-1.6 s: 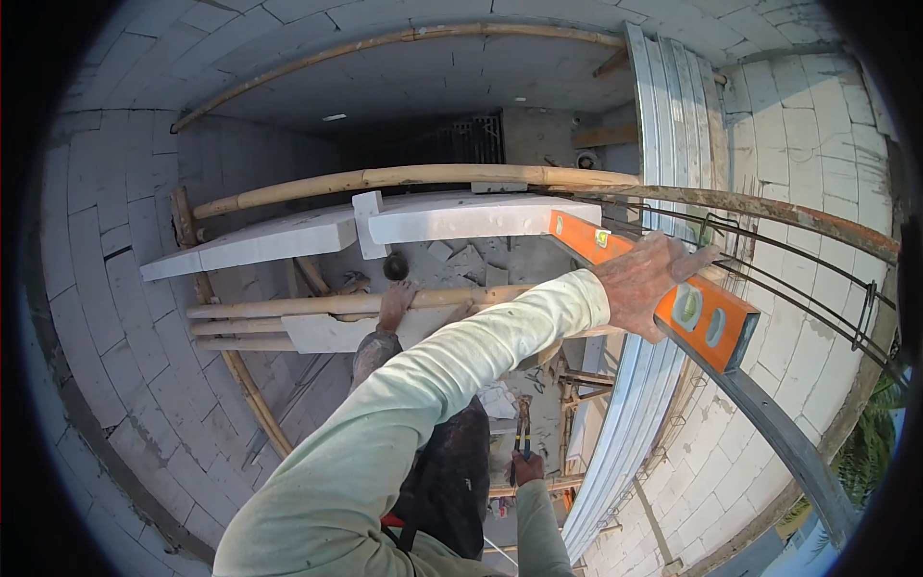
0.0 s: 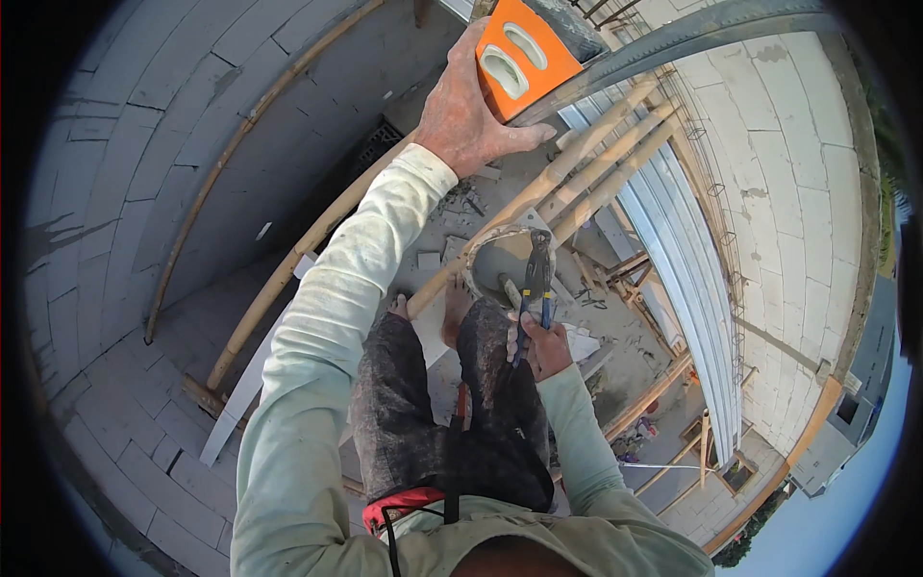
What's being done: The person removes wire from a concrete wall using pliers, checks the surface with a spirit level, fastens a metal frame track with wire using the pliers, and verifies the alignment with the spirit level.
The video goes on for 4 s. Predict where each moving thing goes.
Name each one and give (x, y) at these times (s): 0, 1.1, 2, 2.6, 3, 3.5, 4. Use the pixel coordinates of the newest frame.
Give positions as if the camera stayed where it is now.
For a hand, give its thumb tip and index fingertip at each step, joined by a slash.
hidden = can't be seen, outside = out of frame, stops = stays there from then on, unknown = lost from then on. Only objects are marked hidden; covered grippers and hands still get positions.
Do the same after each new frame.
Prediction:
blue-handled pincer pliers: (537, 286) (575, 272) (564, 258) (565, 260) (563, 258) (521, 236) (500, 242)
orange spirit level: (516, 65) hidden (495, 82) (474, 84) (483, 88) (519, 69) (519, 69)
right hand: (527, 313)/(515, 315) (544, 288)/(534, 268) (533, 285)/(527, 264) (529, 285)/(519, 265) (527, 285)/(519, 265) (495, 274)/(483, 261) (493, 291)/(471, 282)

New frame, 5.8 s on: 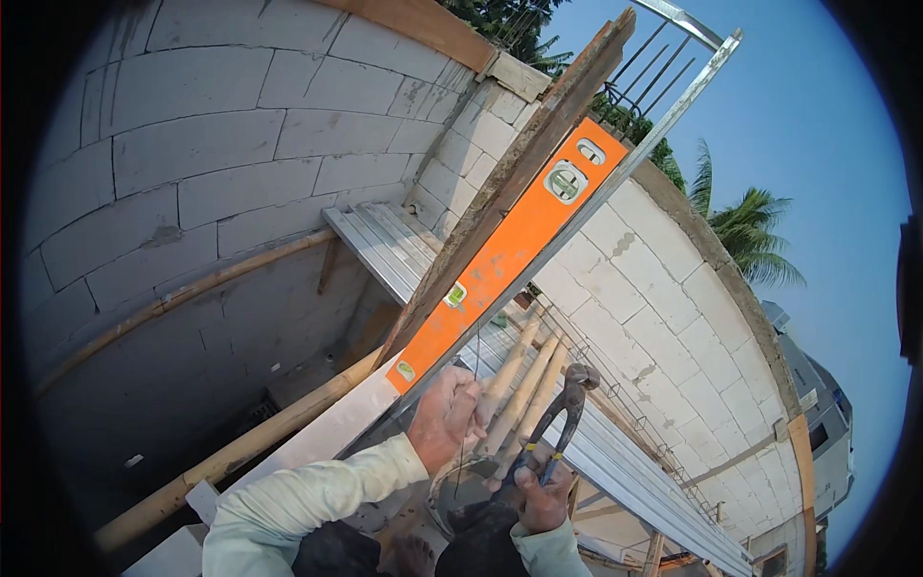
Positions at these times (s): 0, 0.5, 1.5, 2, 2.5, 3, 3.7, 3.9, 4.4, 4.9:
blue-handled pincer pliers: (558, 423) (725, 304) (604, 283) (517, 329) (518, 330) (520, 331) (515, 335) (514, 335) (502, 337) (510, 334)
orange spirit level: (498, 263) (498, 263) (498, 263) (498, 263) (498, 263) (498, 263) (487, 284) (486, 285) (470, 282) (490, 278)
thin tie wire: (475, 382) (473, 373) (435, 479) (356, 447) hidden hidden hidden hidden hidden hidden
grey metal channel post: (577, 224) (577, 224) (523, 279) (503, 303) (513, 291) (499, 306) (489, 315) (484, 319) (470, 325) (517, 288)
left hand: (477, 386)/(479, 389) (467, 387)/(468, 391) (437, 483)/(437, 484) (361, 449)/(362, 449) (368, 358)/(362, 354) (412, 326)/(407, 326) (427, 369)/(421, 346) (426, 369)/(422, 345) (420, 360)/(416, 341) (425, 360)/(416, 355)
right hand: (515, 468)/(518, 440) (683, 314)/(672, 294) (560, 281)/(563, 282) (483, 332)/(486, 328) (482, 332)/(483, 331) (476, 336)/(480, 337) stops

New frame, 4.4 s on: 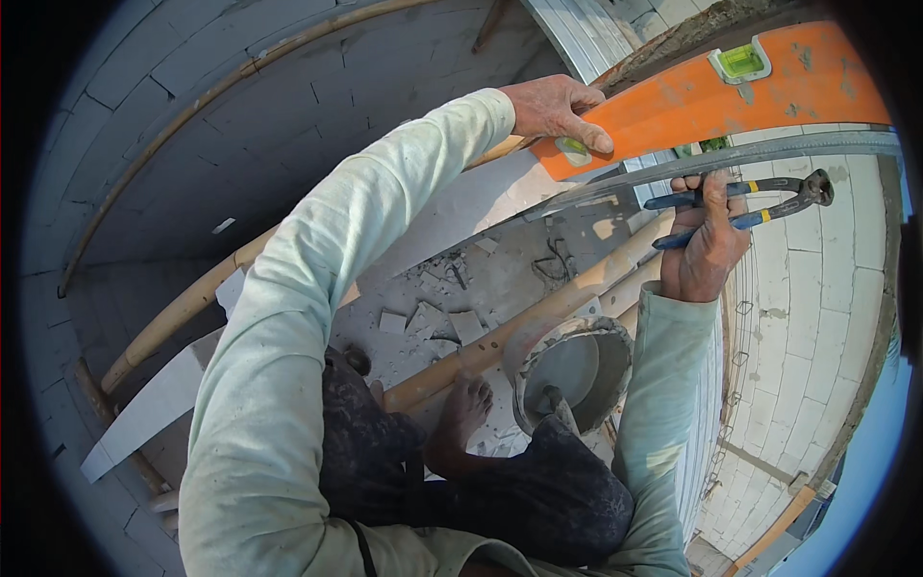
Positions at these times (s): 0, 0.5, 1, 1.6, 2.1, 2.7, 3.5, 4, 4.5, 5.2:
blue-handled pincer pliers: (760, 202) (771, 207) (768, 197) (744, 195) (748, 183) (749, 187) hidden hidden hidden hidden
orange spirit level: (736, 89) (768, 104) (782, 99) (775, 84) (819, 77) (830, 84) (812, 92) (790, 102) (811, 117) hidden
grey metal channel post: (743, 154) (819, 153) (837, 149) (855, 125) hidden hidden hidden hidden hidden hidden
left hand: (615, 158)/(612, 128) (626, 163)/(604, 147) (632, 161)/(618, 134) (586, 40)/(573, 41) unknown
right hand: (726, 174)/(715, 171) (721, 175)/(718, 168) (717, 171)/(712, 163) (704, 172)/(702, 174) stops

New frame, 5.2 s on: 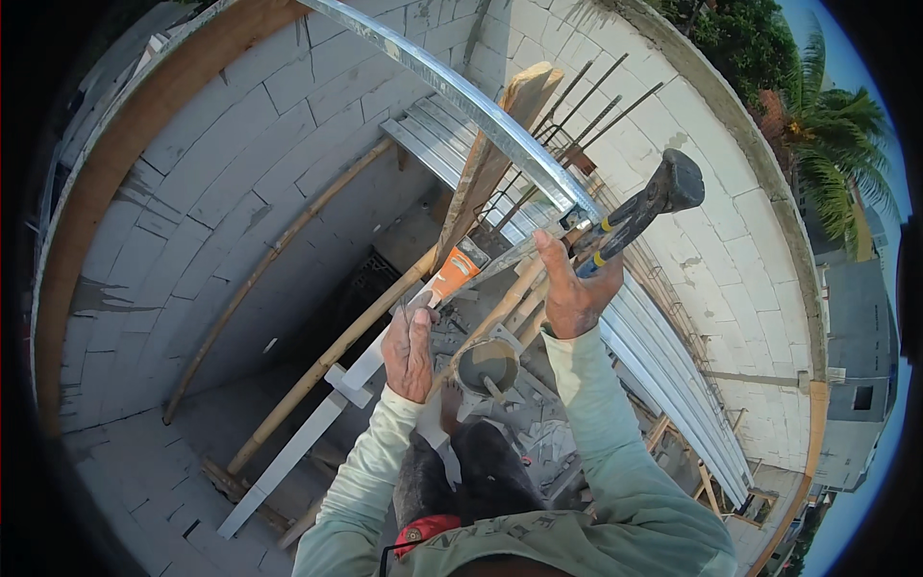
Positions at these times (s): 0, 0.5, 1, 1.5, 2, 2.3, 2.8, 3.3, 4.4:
blue-handled pincer pliers: (627, 219) (598, 213) (583, 224) (590, 292) (545, 376) (541, 351) (503, 332) (497, 344) hidden
grey metal channel post: (512, 257) (538, 235) (541, 233) (540, 251) (532, 258) (466, 263) (265, 264) (273, 269) (538, 255)
left hand: (426, 309)/(430, 299) (576, 268)/(547, 157) (552, 265)/(557, 195) (542, 254)/(548, 182) (519, 256)/(494, 164) (460, 340)/(451, 272) (428, 410)/(419, 395) (429, 409)/(416, 393) (527, 259)/(518, 185)
right hand: (543, 232)/(575, 214) (536, 240)/(563, 215) (519, 239)/(562, 214) (550, 308)/(588, 283) (534, 389)/(550, 389) (532, 363)/(547, 363) (514, 348)/(518, 335) (509, 355)/(508, 342) (458, 331)/(460, 296)

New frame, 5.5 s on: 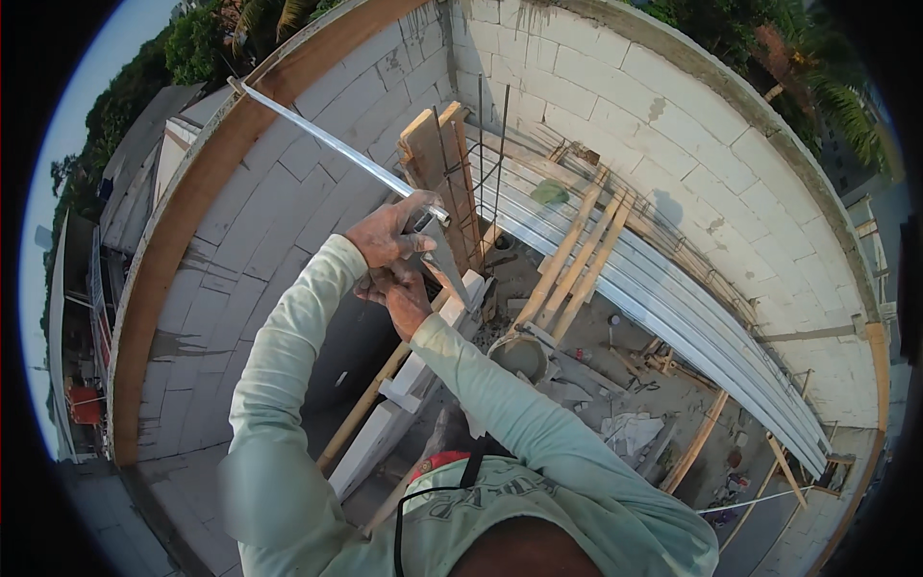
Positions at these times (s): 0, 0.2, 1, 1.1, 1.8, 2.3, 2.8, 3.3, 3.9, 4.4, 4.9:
thin tie wire: hidden (395, 301) (547, 310) (540, 270) (466, 221) (493, 274) (434, 356) (397, 262) (393, 260) (397, 264) (404, 262)
left hand: (435, 245)/(434, 200) (443, 245)/(440, 205) (444, 252)/(443, 204) (444, 254)/(443, 204) (442, 256)/(445, 204) (436, 261)/(438, 203) (416, 255)/(435, 203) (419, 259)/(428, 201) (421, 263)/(429, 176) (420, 267)/(436, 188) (427, 261)/(429, 204)
right hand: (372, 266)/(364, 262) (397, 283)/(392, 291) (547, 308)/(544, 311) (540, 272)/(536, 275) (476, 216)/(473, 212) (504, 273)/(496, 273) (437, 357)/(431, 359) (400, 260)/(394, 262) (398, 250)/(393, 257) (398, 248)/(392, 258) (406, 250)/(399, 257)

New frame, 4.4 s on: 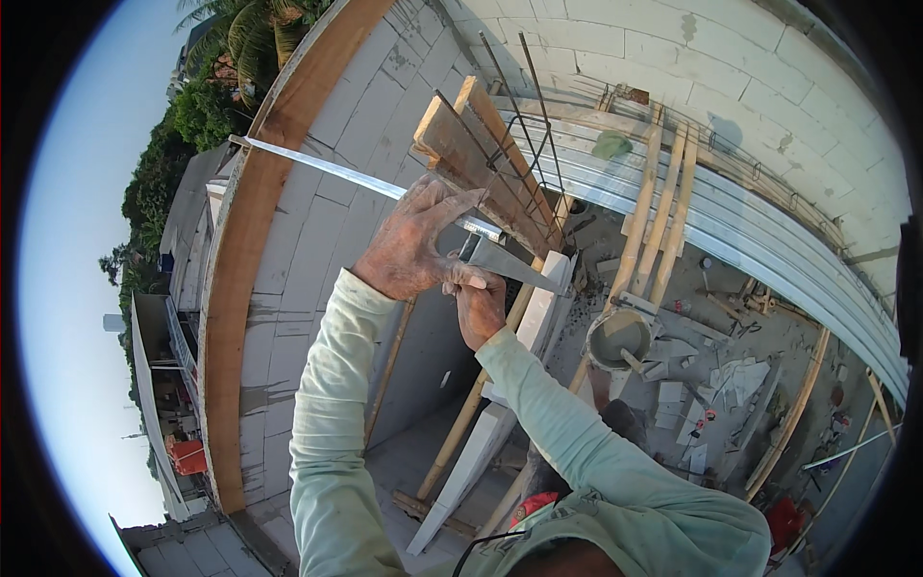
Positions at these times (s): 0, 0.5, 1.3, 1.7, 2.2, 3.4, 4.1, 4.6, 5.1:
thin tie wire: (459, 283) (466, 280) (480, 269) (474, 279) (471, 282) (483, 262) (484, 287) (515, 265) (509, 235)
left hand: (481, 293)/(474, 187) (487, 284)/(471, 211) (488, 281)/(475, 205) (489, 287)/(476, 191) (484, 287)/(479, 212) (487, 279)/(483, 211) (483, 287)/(468, 216) (481, 289)/(471, 221) (480, 290)/(471, 226)
right hand: (455, 264)/(451, 277) (464, 266)/(458, 277) (477, 276)/(467, 277) (476, 267)/(472, 272) (475, 271)/(464, 278) (471, 272)/(470, 279) (494, 295)/(478, 299) (532, 259)/(535, 259) (519, 232)/(522, 214)

